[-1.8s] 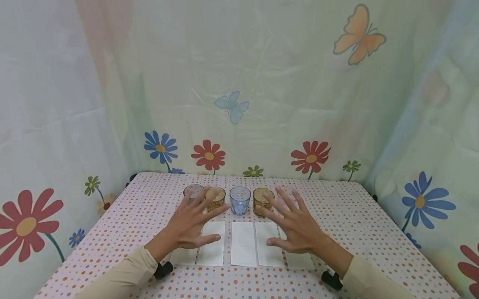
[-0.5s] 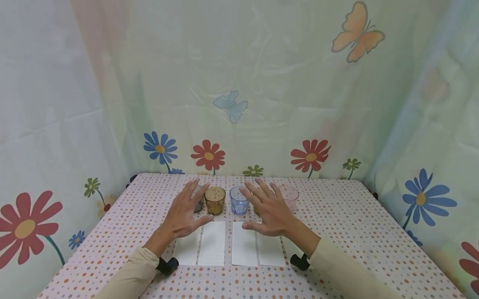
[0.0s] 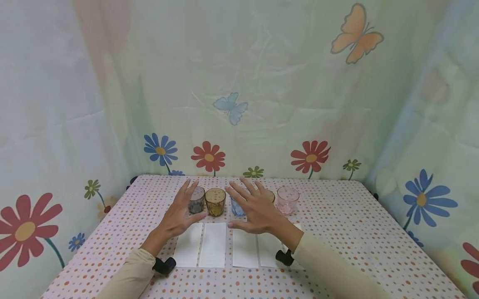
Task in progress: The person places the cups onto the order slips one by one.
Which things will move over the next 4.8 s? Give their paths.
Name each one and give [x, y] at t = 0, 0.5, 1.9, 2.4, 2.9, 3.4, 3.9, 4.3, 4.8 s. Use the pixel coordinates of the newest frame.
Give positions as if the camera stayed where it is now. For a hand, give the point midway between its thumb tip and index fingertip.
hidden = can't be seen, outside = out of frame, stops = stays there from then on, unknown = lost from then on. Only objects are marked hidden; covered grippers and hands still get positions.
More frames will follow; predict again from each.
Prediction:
left hand: [212, 197] [204, 196] [193, 194] stops
right hand: [237, 205] [227, 200] [209, 198] [204, 196] stops

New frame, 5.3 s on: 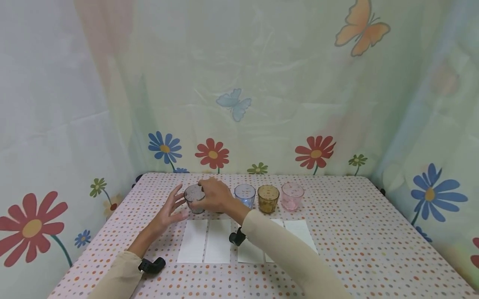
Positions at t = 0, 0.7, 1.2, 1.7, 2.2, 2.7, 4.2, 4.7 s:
smoky gray glass cup: [195, 199] [193, 211] [194, 214] [194, 222] [193, 226] stops
left hand: [195, 198] [191, 203] [194, 205] [196, 210] [195, 215] [196, 216] [207, 219] [209, 220]
right hand: [205, 195] [201, 208] [202, 212] [203, 220] [201, 225] [201, 225] [216, 210] [226, 204]

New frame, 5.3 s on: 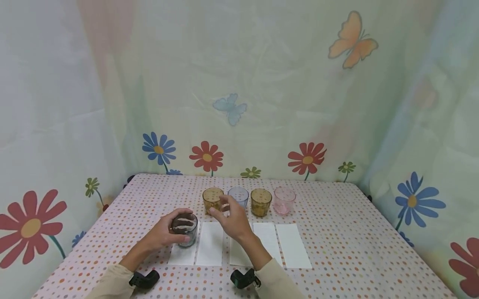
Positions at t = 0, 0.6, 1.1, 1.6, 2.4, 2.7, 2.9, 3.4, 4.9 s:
right hand: [225, 202] [227, 197] [227, 195] [224, 194] [223, 191] stops

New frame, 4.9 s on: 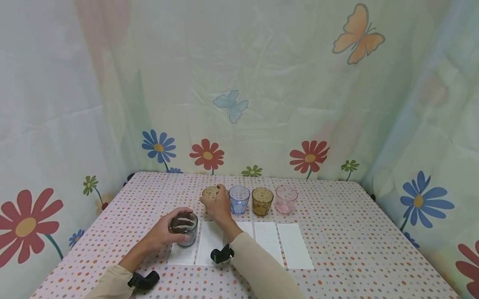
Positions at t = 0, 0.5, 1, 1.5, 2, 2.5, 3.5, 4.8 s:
amber glass cup: [212, 199] [211, 200] [211, 201] [213, 203] [215, 208] [214, 212] [212, 224] [210, 230]
right hand: [220, 190] [219, 192] [219, 192] [220, 195] [222, 197] [220, 202] [216, 214] [215, 223]

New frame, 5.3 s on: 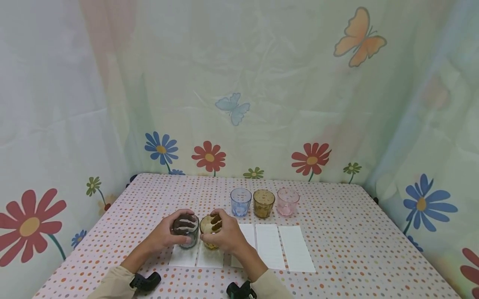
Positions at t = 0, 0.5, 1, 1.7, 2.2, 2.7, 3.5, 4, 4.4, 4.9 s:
right hand: [216, 225] [215, 224] [217, 220] [222, 206] [229, 193] [233, 191] [241, 187] [242, 183] stops

